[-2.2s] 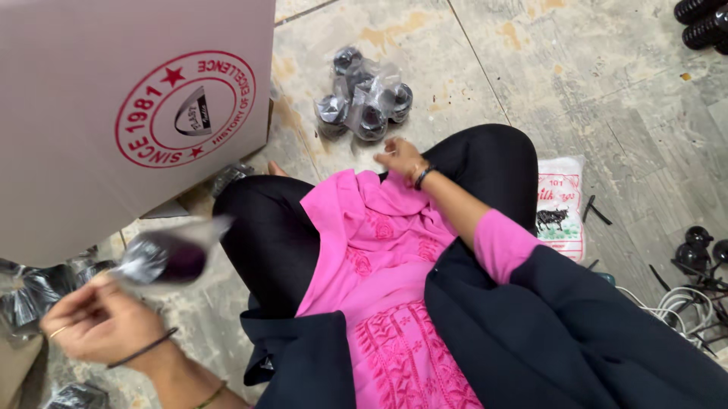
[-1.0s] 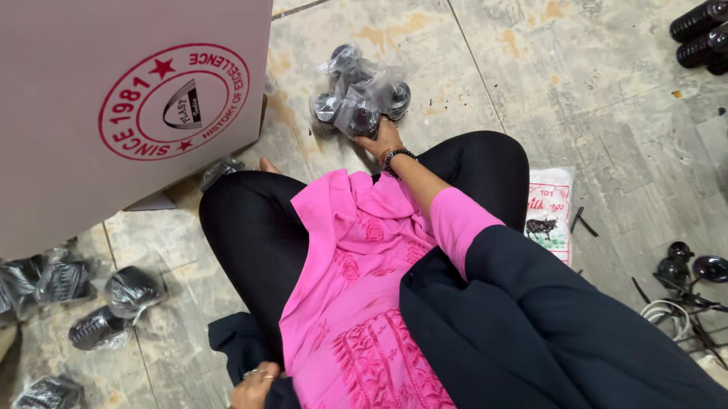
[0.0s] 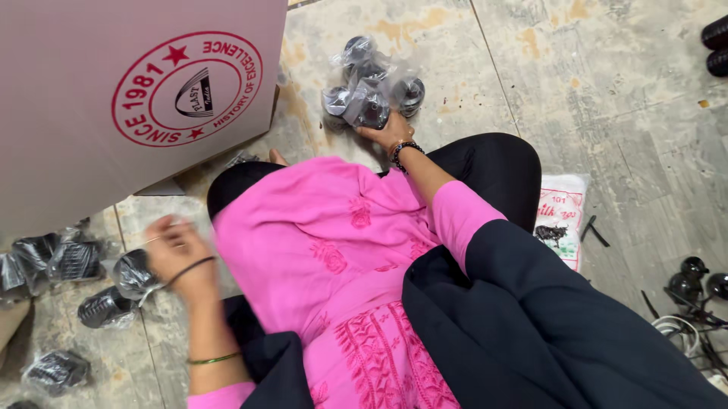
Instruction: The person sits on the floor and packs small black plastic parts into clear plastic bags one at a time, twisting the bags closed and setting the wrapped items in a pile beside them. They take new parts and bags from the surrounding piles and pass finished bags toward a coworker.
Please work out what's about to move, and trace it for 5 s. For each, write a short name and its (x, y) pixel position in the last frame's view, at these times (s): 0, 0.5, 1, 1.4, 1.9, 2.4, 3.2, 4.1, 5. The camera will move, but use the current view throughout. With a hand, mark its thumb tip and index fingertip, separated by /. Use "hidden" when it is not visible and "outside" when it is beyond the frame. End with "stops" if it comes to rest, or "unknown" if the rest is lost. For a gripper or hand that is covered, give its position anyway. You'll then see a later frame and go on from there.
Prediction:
clear bag of stacked black plastic parts: (371, 111) (377, 119) (391, 187) (386, 221) (395, 237) (394, 246) (395, 244) (399, 233) (407, 239)
left hand: (185, 218)/(173, 218) (319, 176)/(317, 173) (356, 178)/(364, 168) (358, 197)/(355, 190) (369, 210)/(365, 211) (351, 203)/(352, 204) (371, 192)/(364, 193) (374, 191)/(375, 193) (372, 212)/(380, 207)
right hand: (352, 128)/(380, 106) (359, 140)/(382, 103) (388, 224)/(399, 157) (384, 261)/(388, 209) (390, 275)/(392, 232) (393, 286)/(395, 241) (400, 228)/(378, 204) (393, 235)/(379, 201) (421, 242)/(398, 208)

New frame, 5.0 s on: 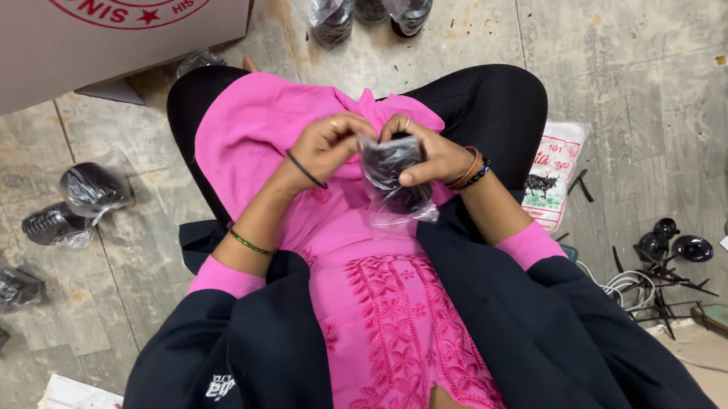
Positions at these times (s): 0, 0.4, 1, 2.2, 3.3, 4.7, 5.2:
clear bag of stacked black plastic parts: (395, 175) (382, 185) (352, 163) (376, 152) (386, 166) (379, 165) (371, 142)
left hand: (359, 142)/(369, 138) (376, 148)/(375, 147) (323, 132)/(335, 111) (348, 177)/(336, 166) (371, 155)/(364, 161) (371, 152)/(363, 157) (360, 136)/(351, 137)
right hand: (409, 179)/(388, 141) (390, 210)/(373, 181) (380, 187)/(382, 175) (418, 157)/(423, 150) (395, 160)/(393, 152) (381, 152)/(383, 151) (378, 152)/(380, 133)

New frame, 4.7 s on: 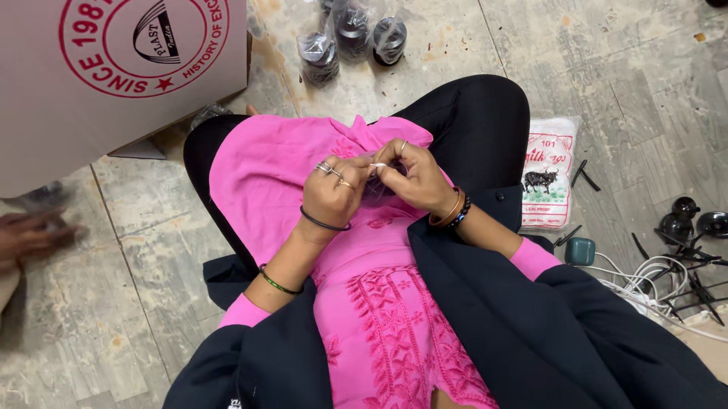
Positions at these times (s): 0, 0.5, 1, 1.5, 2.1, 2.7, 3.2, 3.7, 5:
clear bag of stacked black plastic parts: (378, 182) (368, 163) (361, 150) (366, 156) (367, 180) (369, 185) (372, 179) (363, 163) (178, 155)
left hand: (369, 171)/(361, 176) (359, 159)/(350, 161) (346, 155)/(335, 159) (361, 153)/(363, 152) (366, 164)/(366, 157) (365, 170)/(361, 165) (361, 161)/(368, 162) (348, 160)/(344, 162) (173, 176)/(168, 143)
right hand: (379, 170)/(380, 169) (374, 170)/(373, 153) (382, 150)/(389, 148) (373, 174)/(370, 168) (377, 168)/(372, 157) (375, 173)/(376, 169) (375, 163)/(375, 156) (372, 154)/(380, 152) (365, 124)/(376, 82)

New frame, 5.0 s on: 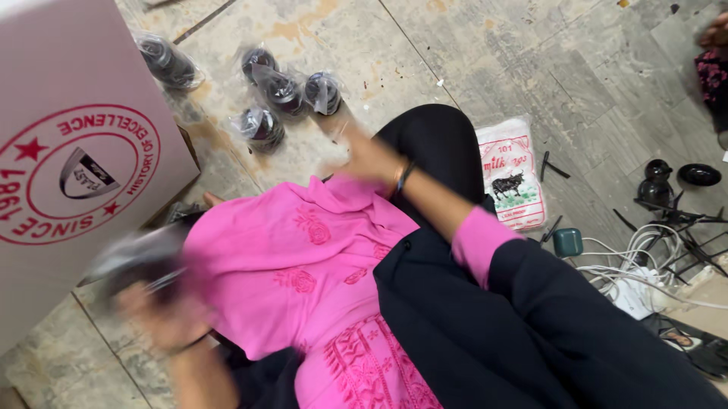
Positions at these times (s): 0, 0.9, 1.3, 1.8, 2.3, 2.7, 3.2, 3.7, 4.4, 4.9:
clear bag of stacked black plastic parts: (148, 264) (83, 352) stops
clear bag of stacked black plastic parts: (323, 94) (331, 93) (347, 138) (400, 161) (400, 173) (392, 194) (385, 201) (387, 216) (364, 257) (383, 262)
left hand: (146, 290)/(134, 256) (276, 190)/(270, 181) (312, 141)/(322, 132) (371, 137)/(363, 140) (368, 140)/(368, 144) (369, 159)/(362, 156) (365, 184)/(364, 176) (354, 226)/(353, 223) (366, 202)/(359, 201) (335, 249)/(338, 250)
right hand: (325, 173)/(325, 128) (319, 111)/(334, 77) (353, 157)/(345, 119) (389, 184)/(396, 136) (401, 213)/(409, 138) (392, 186)/(385, 156) (387, 194)/(382, 161) (392, 210)/(370, 185) (380, 236)/(356, 214) (375, 224)/(370, 228)

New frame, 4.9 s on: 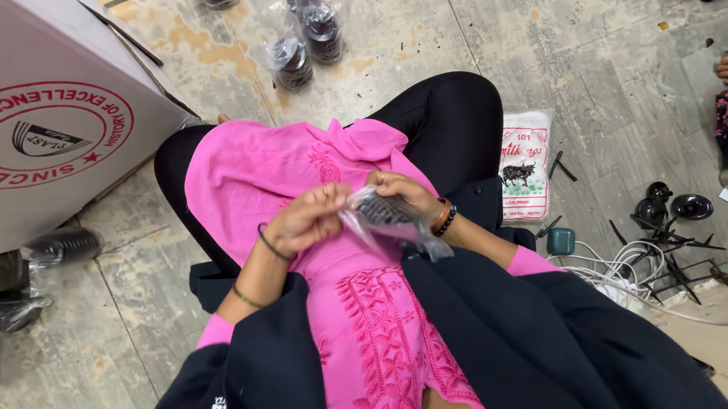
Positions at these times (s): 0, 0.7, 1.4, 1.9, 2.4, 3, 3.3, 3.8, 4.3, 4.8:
clear bag of stacked black plastic parts: (388, 215) (350, 173) (344, 175) (353, 185) (356, 189) (356, 183) (358, 174) (367, 175) (349, 166) (364, 155)
left hand: (339, 198)/(342, 200) (332, 136)/(331, 139) (334, 167)/(313, 173) (335, 181)/(322, 192) (345, 156)/(336, 160) (336, 156)/(327, 163) (357, 175)/(349, 143) (357, 169)/(367, 157) (338, 134)/(338, 140) (336, 117)/(332, 115)
right hand: (382, 185)/(376, 189) (386, 161)/(386, 165) (385, 161)/(394, 153) (386, 155)/(394, 149) (367, 171)/(368, 166) (374, 153)/(374, 151) (387, 150)/(385, 150) (392, 138)/(392, 136) (372, 116)/(365, 116) (382, 106)/(376, 103)

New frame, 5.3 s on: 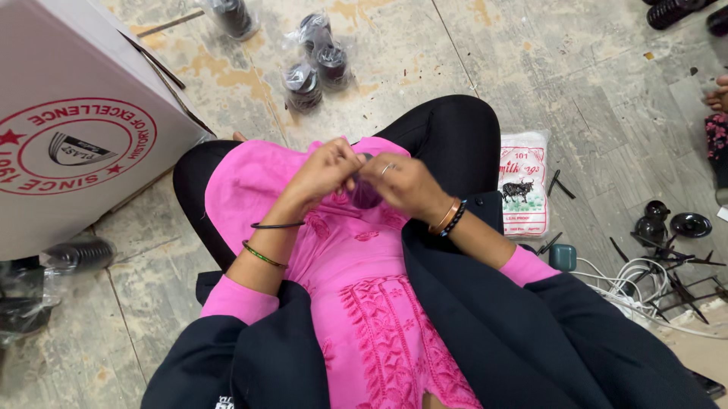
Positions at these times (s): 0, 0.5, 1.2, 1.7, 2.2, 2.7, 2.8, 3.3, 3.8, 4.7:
clear bag of stacked black plastic parts: (365, 189) (375, 184) (364, 181) (374, 208) (354, 163) (354, 168) (354, 171) (370, 187) (356, 185) (363, 197)
left hand: (358, 154)/(352, 159) (369, 167)/(359, 173) (356, 172)/(346, 178) (358, 183)/(355, 185) (349, 170)/(341, 176) (342, 176)/(336, 173) (342, 178)/(339, 179) (363, 179)/(366, 178) (357, 180)/(356, 173) (357, 179)/(355, 175)
right hand: (368, 178)/(364, 171) (375, 159)/(377, 155) (366, 186)/(362, 178) (372, 181)/(373, 183) (359, 178)/(358, 166) (372, 163)/(376, 162) (373, 163)/(377, 162) (368, 173)/(369, 167) (365, 180)/(362, 174) (366, 179)/(364, 177)

